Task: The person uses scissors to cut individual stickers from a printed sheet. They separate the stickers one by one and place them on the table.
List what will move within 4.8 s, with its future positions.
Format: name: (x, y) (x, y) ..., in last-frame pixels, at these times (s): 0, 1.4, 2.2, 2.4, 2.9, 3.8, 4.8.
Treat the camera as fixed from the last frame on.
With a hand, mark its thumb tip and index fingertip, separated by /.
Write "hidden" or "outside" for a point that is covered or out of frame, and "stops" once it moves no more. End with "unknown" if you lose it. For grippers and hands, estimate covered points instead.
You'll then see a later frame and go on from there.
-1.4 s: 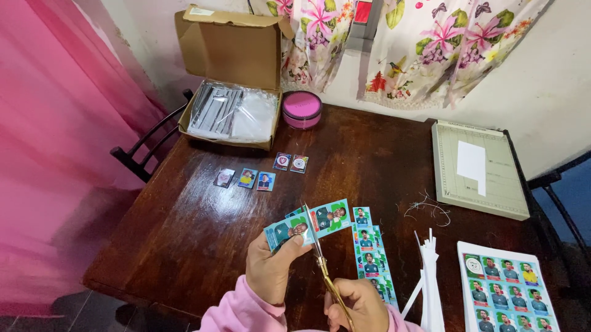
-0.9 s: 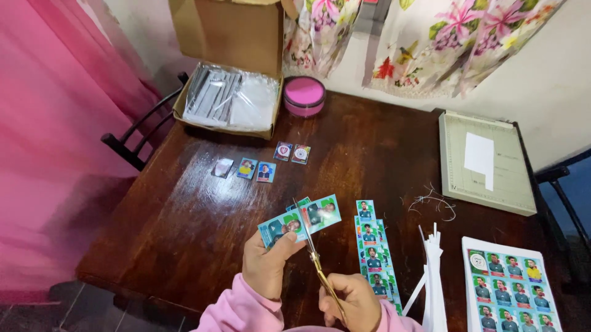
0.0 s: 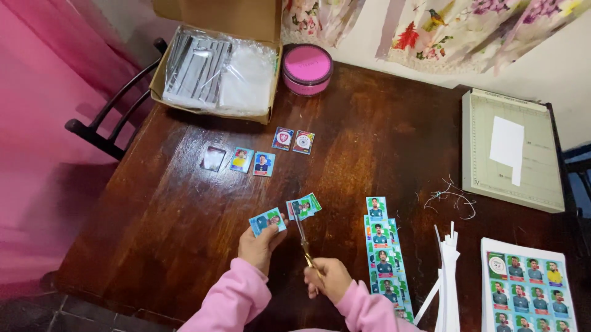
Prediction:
gold-handled scissors: (306, 246) (384, 316) (388, 316) (387, 316) (382, 312) (382, 294) (457, 263)
teal football player sticker: (267, 222) (366, 312) (368, 308) (368, 308) (363, 305) (375, 289) (331, 220)
left hand: (274, 226)/(278, 218) (359, 293)/(367, 269) (362, 289)/(368, 265) (361, 289)/(368, 266) (359, 289)/(365, 265) (371, 279)/(377, 256) (330, 230)/(330, 229)
right hand: (306, 269)/(309, 279) outside outside outside outside outside (440, 286)/(439, 293)

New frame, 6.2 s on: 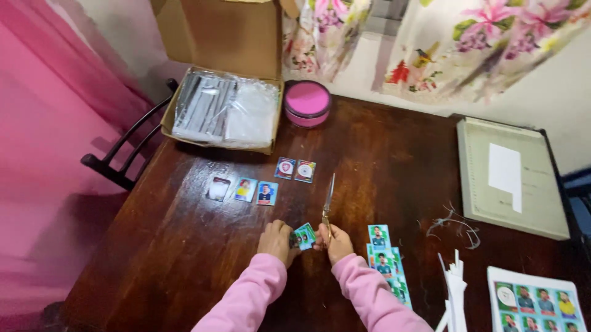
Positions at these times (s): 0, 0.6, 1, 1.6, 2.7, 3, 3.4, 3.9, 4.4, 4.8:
gold-handled scissors: (327, 212) (330, 205) (350, 223) (410, 311) (456, 330) (423, 300) (405, 286) (411, 285) (434, 316) (429, 319)
teal football player sticker: (303, 237) (298, 232) (293, 239) (279, 254) stops
strip of four player stickers: (386, 270) (386, 270) (386, 270) (386, 270) (386, 270) (386, 270) (381, 286) (396, 287) (471, 191) (468, 197)
left hand: (297, 251)/(292, 232) (298, 254)/(304, 233) (299, 244)/(299, 229) (381, 264)/(382, 261) (365, 311)/(366, 307) outside/(377, 319) outside/(380, 319) (384, 319)/(382, 301) (450, 319)/(465, 265) outside/(472, 286)
right hand: (323, 225)/(318, 232) (325, 223)/(323, 229) (339, 244)/(350, 241) outside/(436, 331) outside (405, 316)/(404, 320) (386, 308)/(389, 310) (392, 323)/(396, 319) outside outside

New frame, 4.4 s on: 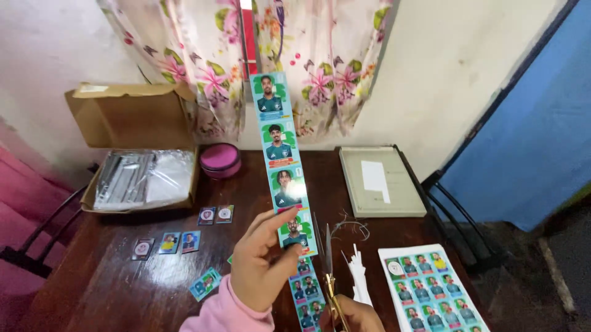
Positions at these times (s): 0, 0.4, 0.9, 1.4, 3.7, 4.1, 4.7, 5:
gold-handled scissors: (330, 279) (319, 279) (315, 280) (318, 282) hidden (324, 287) (321, 284) (317, 292)
strip of four player stickers: (284, 166) (266, 165) (269, 172) (267, 172) (262, 200) (282, 212) stops
left hand: (298, 252)/(295, 212) (297, 260)/(284, 215) (296, 263)/(284, 221) (297, 265)/(283, 222) (278, 266)/(271, 225) (291, 281)/(286, 231) stops
right hand: (332, 323)/(327, 321) (327, 324)/(317, 321) (335, 331)/(316, 325) outside/(320, 326) unknown

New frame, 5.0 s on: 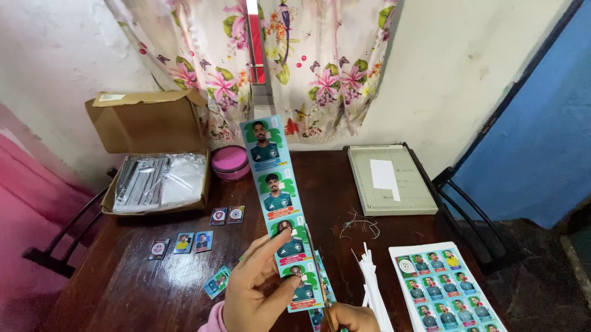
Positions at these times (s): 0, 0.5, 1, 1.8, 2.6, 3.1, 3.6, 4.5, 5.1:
gold-handled scissors: (322, 293) (320, 294) (329, 295) (326, 284) (339, 263) (378, 230) (322, 261) (344, 247) (300, 180)
strip of four player stickers: (282, 216) (280, 218) (279, 235) (292, 251) (292, 256) (261, 262) (265, 251) (263, 252) (289, 264)
left hand: (295, 282)/(288, 233) (295, 281)/(282, 228) (284, 267)/(278, 229) (290, 285)/(290, 241) (289, 289)/(288, 246) (261, 293)/(239, 235) (265, 279)/(218, 229) (250, 272)/(192, 227) (267, 304)/(279, 292)
right hand: (325, 323)/(339, 329) (322, 324)/(336, 328) (326, 323)/(322, 312) (332, 318)/(343, 326) (335, 300)/(346, 305) (395, 224)/(374, 248) (310, 308)/(310, 294) (326, 299)/(328, 291) (333, 220)/(337, 205)

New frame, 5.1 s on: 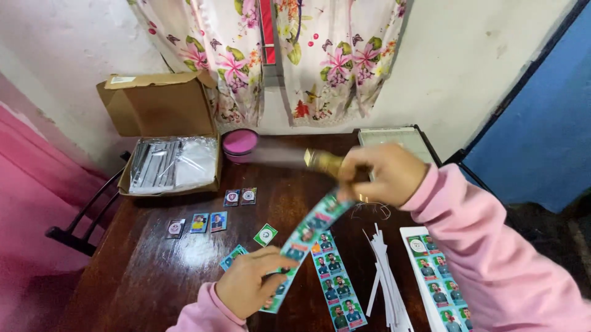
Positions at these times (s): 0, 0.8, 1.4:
gold-handled scissors: (314, 159) (315, 289) (312, 293)
strip of four player stickers: (303, 242) (231, 195) (233, 197)
left hand: (280, 280)/(293, 269) (269, 260)/(249, 212) (268, 262)/(251, 215)
right hand: (347, 198)/(351, 183) (323, 319)/(330, 320) (322, 324)/(329, 327)

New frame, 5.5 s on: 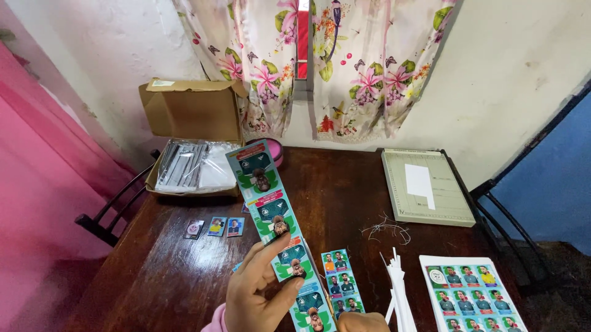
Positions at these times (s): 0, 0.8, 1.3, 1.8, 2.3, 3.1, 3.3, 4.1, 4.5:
gold-handled scissors: (327, 297) (327, 299) (327, 294) (326, 289) (325, 293) (384, 227) (397, 240) (414, 235) (390, 241)
strip of four player stickers: (282, 240) (281, 241) (281, 252) (291, 261) (292, 260) (287, 266) (286, 268) (288, 272) (290, 271)
left hand: (298, 284)/(287, 238) (285, 277)/(273, 233) (275, 265)/(266, 233) (289, 282)/(287, 248) (288, 281)/(284, 248) (283, 289)/(271, 243) (280, 288)/(267, 244) (280, 292)/(270, 247) (282, 291)/(273, 243)

